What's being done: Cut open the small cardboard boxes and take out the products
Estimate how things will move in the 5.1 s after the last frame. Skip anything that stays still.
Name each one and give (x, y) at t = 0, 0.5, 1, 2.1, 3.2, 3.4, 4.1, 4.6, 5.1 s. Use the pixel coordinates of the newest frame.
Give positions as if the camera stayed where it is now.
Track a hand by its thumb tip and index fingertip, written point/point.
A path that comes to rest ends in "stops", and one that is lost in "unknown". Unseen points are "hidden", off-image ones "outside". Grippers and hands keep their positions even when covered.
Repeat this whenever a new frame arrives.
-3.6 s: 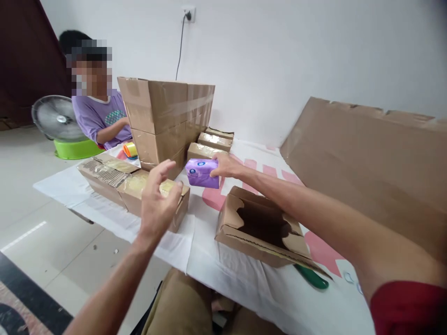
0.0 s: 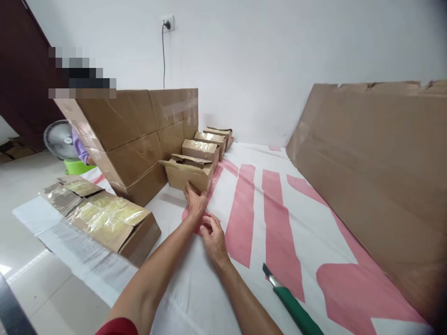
small open cardboard box: (189, 174) (178, 179) stops
small cardboard box with yellow tape: (115, 226) (115, 226) (115, 226) (189, 291) (188, 292) (188, 295) (194, 297) (187, 305) (196, 320)
green utility knife: (293, 305) (293, 305) (293, 305) hidden (181, 329) (186, 307) outside outside outside
right hand: (202, 227)/(199, 219) (199, 224)/(198, 221) (184, 221)/(188, 212) outside/(222, 276) outside/(194, 315) (196, 320)/(196, 300) outside (287, 334)/(282, 310) (242, 293)/(234, 265)

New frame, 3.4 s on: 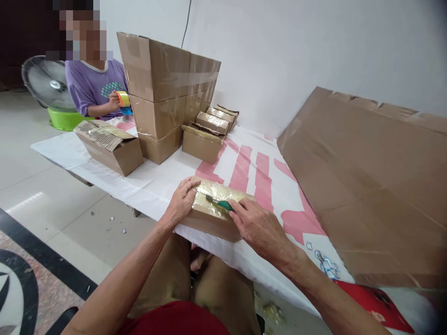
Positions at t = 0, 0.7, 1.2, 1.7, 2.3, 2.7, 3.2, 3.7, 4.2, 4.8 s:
small cardboard box with yellow tape: (215, 210) (220, 211) (221, 210) (228, 214) (221, 212) (223, 210) (224, 212) (226, 212) (220, 218) (243, 181)
green utility knife: (226, 205) (300, 232) (266, 233) (275, 243) stops
pink wet wipes pack: hidden hidden hidden hidden (222, 208) (216, 203) (217, 205) (217, 206) (223, 191) (310, 244)
left hand: (193, 189)/(201, 183) (192, 191)/(196, 180) (191, 198)/(184, 186) (197, 200)/(194, 191) (192, 205)/(184, 210) (194, 205)/(186, 210) (196, 206)/(190, 200) (204, 221)/(195, 188) (201, 218)/(195, 203) (228, 192)/(219, 176)
right hand: (231, 211)/(227, 206) (304, 238)/(290, 226) (268, 231)/(265, 224) (255, 203)/(246, 196) (250, 186)/(254, 179) (228, 209)/(222, 209) unknown

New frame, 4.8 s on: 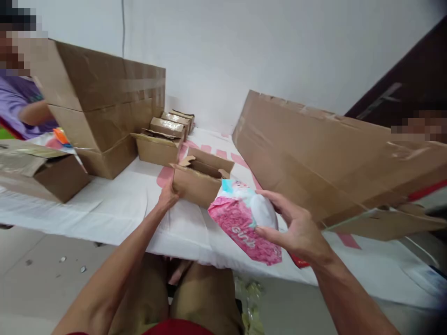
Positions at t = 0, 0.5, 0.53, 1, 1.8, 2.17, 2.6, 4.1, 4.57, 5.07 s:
small cardboard box with yellow tape: (201, 179) (205, 178) (205, 178) (205, 178) (205, 178) (205, 178) (205, 178) (207, 186) (145, 175) (149, 169)
pink wet wipes pack: (244, 221) (197, 225) (195, 224) (164, 223) (150, 165) (151, 164) (153, 163) (160, 152) stops
left hand: (190, 192)/(181, 178) (190, 230)/(179, 204) (187, 227)/(176, 204) (149, 218)/(148, 206) (144, 167)/(139, 161) (142, 169)/(141, 166) (146, 166)/(142, 160) (188, 168)/(177, 159) (125, 194)/(105, 186) unknown
right hand: (256, 224)/(256, 195) (207, 234)/(198, 205) (204, 236)/(197, 202) (179, 236)/(193, 203) (160, 179)/(169, 166) (163, 180)/(166, 169) (161, 181)/(170, 167) (214, 203)/(227, 175) (164, 187)/(166, 162) (173, 183)/(180, 167)

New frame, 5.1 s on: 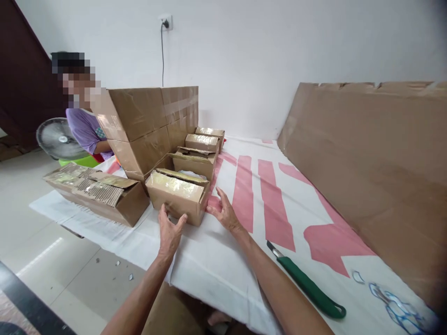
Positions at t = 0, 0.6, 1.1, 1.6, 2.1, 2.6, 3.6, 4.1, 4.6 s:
small cardboard box with yellow tape: (181, 192) (185, 184) (195, 171) stops
small cardboard box with torn corrugated top: (116, 197) (116, 197) (116, 197) (116, 197) (116, 197) (115, 199) (215, 244) stops
green utility knife: (307, 282) (307, 282) (307, 282) (307, 282) hidden hidden hidden (289, 272) (251, 257)
right hand: (206, 208)/(214, 188) (212, 207)/(216, 194) (214, 208)/(216, 195) (214, 206)/(213, 198) (190, 209)/(193, 196) (125, 211)/(139, 177) (257, 280)/(254, 220) (290, 278)/(287, 268) (257, 265)/(243, 244)

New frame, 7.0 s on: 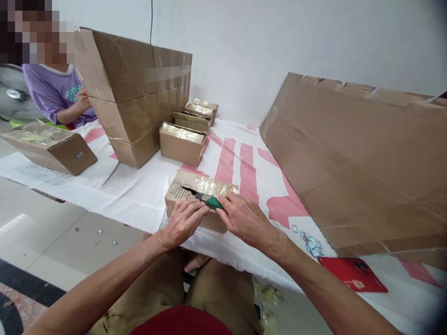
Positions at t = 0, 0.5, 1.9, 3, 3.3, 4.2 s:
green utility knife: (215, 203) (282, 220) (273, 244) stops
strip of clear tape: (203, 195) (203, 195) (203, 195) (203, 195) (203, 195) (206, 179)
left hand: (202, 213)/(210, 208) (200, 213)/(211, 207) (193, 207)/(199, 199) (193, 207)/(198, 205) (192, 207)/(198, 206) (197, 188)/(196, 175)
right hand: (218, 208)/(218, 205) (280, 221)/(268, 210) (230, 194)/(217, 191) (223, 193)/(211, 189) (208, 195)/(200, 198) (214, 176)/(212, 180)

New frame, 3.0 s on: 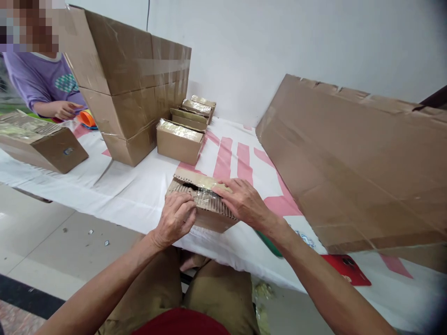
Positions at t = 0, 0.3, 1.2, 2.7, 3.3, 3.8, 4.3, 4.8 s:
small cardboard box with torn corrugated top: (203, 199) (204, 199) (211, 200) (209, 206) (206, 205) (208, 211) (206, 207) (206, 207)
strip of clear tape: (205, 195) (205, 195) (210, 180) (210, 183) (221, 179) (268, 207) (221, 246) (211, 246)
left hand: (193, 208)/(200, 206) (193, 209)/(199, 208) (199, 189)/(197, 175) (201, 180)/(207, 183) (199, 186)/(200, 182) (209, 195)/(205, 187) (219, 238)/(211, 239) (207, 242)/(211, 232)
right hand: (224, 194)/(212, 190) (209, 197)/(201, 199) (216, 177)/(214, 181) (206, 183)/(201, 189) (225, 170)/(222, 173) (265, 191)/(262, 196) (222, 232)/(222, 237) (215, 255)/(209, 239)

